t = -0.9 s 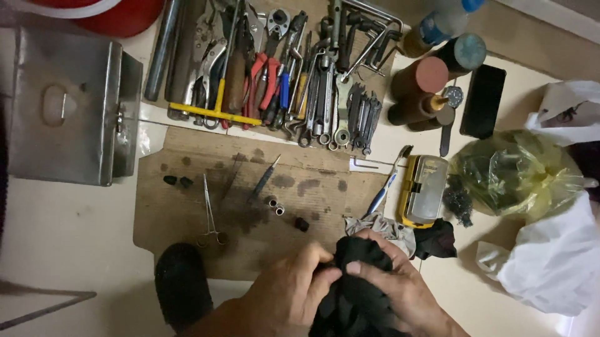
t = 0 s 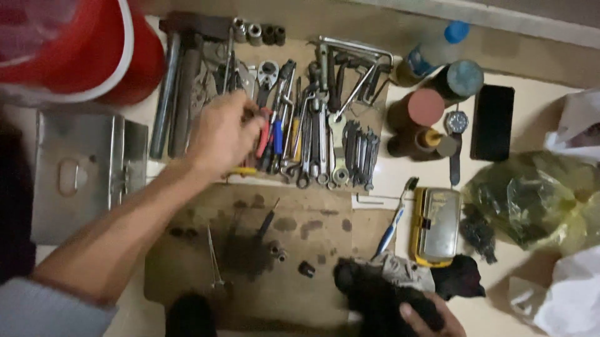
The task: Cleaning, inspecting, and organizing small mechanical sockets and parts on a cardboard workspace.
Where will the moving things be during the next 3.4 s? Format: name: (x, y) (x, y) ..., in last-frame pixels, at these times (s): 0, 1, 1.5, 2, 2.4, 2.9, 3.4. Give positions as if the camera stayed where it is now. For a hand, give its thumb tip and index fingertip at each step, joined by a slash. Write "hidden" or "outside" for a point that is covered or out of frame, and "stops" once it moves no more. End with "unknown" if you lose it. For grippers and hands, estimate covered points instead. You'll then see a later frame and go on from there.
black cleaning cloth: (380, 298) hidden hidden (374, 298) (370, 293) (359, 289) (377, 290)
dark metal socket: (248, 115) (282, 58) (293, 38) (296, 37) hidden hidden hidden
left hand: (263, 122)/(257, 114) (278, 53)/(282, 51) (283, 45)/(287, 36) (265, 138)/(261, 132) (235, 290)/(229, 279) (267, 264)/(274, 247) (275, 254)/(274, 249)

